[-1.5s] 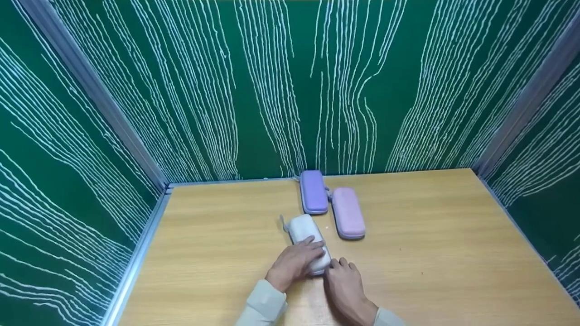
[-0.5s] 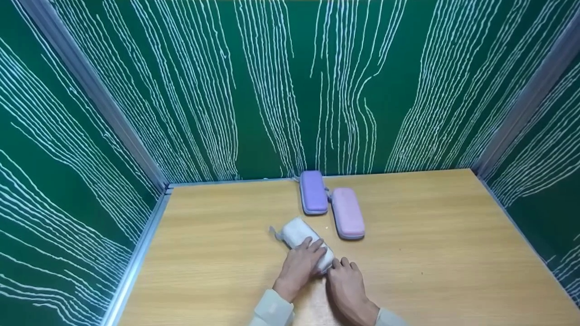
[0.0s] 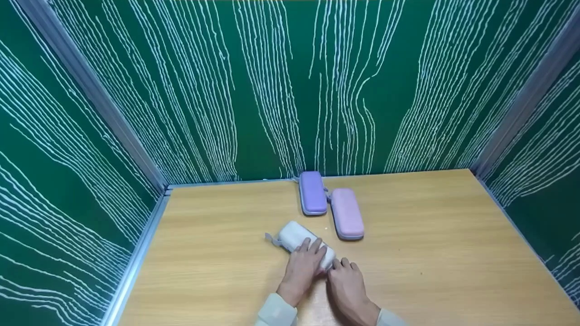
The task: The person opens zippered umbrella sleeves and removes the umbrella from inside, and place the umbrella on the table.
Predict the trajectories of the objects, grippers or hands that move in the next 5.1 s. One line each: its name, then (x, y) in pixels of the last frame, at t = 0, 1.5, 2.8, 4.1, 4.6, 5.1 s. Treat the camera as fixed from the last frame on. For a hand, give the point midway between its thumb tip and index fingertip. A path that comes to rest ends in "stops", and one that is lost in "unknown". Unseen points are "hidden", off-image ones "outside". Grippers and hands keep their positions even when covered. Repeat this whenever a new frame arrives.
left hand: (336, 255) (326, 247) (326, 247) (322, 248) stops

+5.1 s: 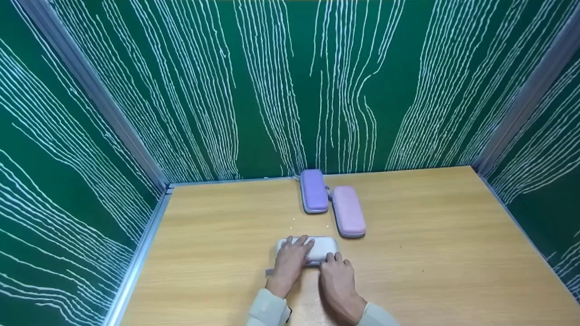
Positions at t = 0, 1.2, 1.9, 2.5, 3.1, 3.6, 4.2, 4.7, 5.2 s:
right hand: (339, 262) (327, 266) (320, 264) (314, 262) (311, 261) (315, 265) (333, 254) (342, 247) (342, 251)

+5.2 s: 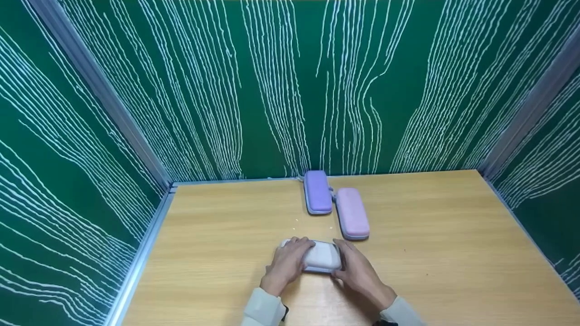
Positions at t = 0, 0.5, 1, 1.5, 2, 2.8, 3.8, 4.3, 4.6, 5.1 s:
right hand: (345, 253) (343, 258) (341, 259) (336, 261) (333, 266) (330, 271) (324, 273) (320, 271) stops

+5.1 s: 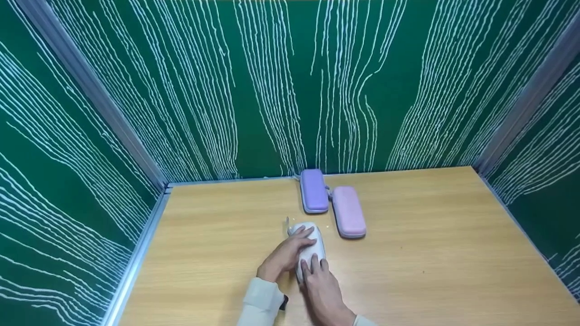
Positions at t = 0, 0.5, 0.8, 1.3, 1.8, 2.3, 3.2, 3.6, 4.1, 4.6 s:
light gray zippered umbrella case: (309, 252) (309, 252) (309, 252) (309, 252) (309, 252) (309, 253) (306, 252) (303, 253) (300, 254) (297, 254)
left hand: (321, 243) (323, 245) (323, 243) (329, 247) (328, 249) (326, 248) (310, 245) (303, 248) (292, 248) (285, 249)
right hand: (317, 266) (320, 267) (328, 265) (335, 258) (336, 260) (337, 255) stops

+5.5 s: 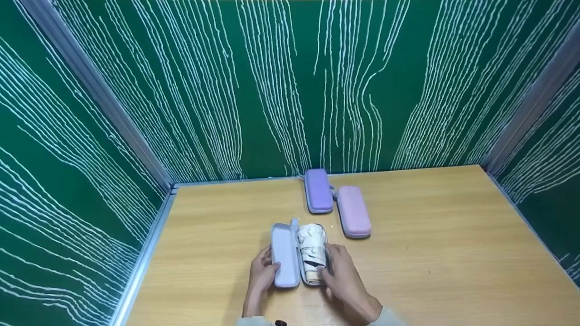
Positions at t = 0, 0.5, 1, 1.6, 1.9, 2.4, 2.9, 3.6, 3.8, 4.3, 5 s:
light gray zippered umbrella case: (300, 254) (301, 253) (300, 253) (301, 253) (300, 253) (301, 254) (301, 254) (302, 256) (301, 255) (299, 255) (283, 255)
folded white umbrella: (314, 253) (314, 253) (314, 251) (315, 251) (314, 251) (314, 251) (314, 250) (313, 247) (314, 245) (316, 241) (324, 240)
left hand: (287, 253) (288, 251) (288, 251) (288, 252) (288, 252) (288, 252) (289, 252) (290, 254) (289, 253) (287, 253) (270, 256)
right hand: (334, 252) (322, 255) (322, 251) (322, 245) (322, 245) (322, 243) (322, 244) (324, 242) (324, 239) (327, 237) (333, 236)

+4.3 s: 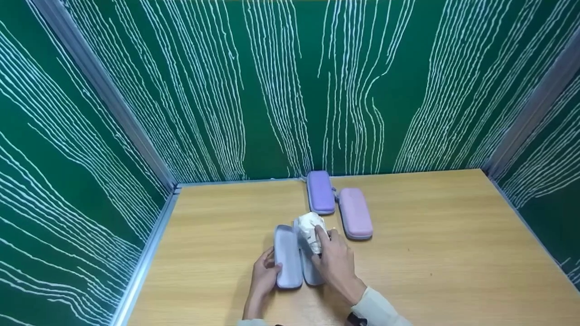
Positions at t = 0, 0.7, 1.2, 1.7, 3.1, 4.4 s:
light gray zippered umbrella case: (301, 255) (285, 255) (281, 255) (270, 253) (233, 243) (226, 235)
folded white umbrella: (318, 242) (326, 240) (328, 239) (321, 238) (289, 238) (282, 234)
left hand: (289, 254) (272, 256) (268, 256) (257, 255) (221, 246) (215, 235)
right hand: (329, 238) (335, 237) (337, 235) (329, 235) (298, 236) (289, 231)

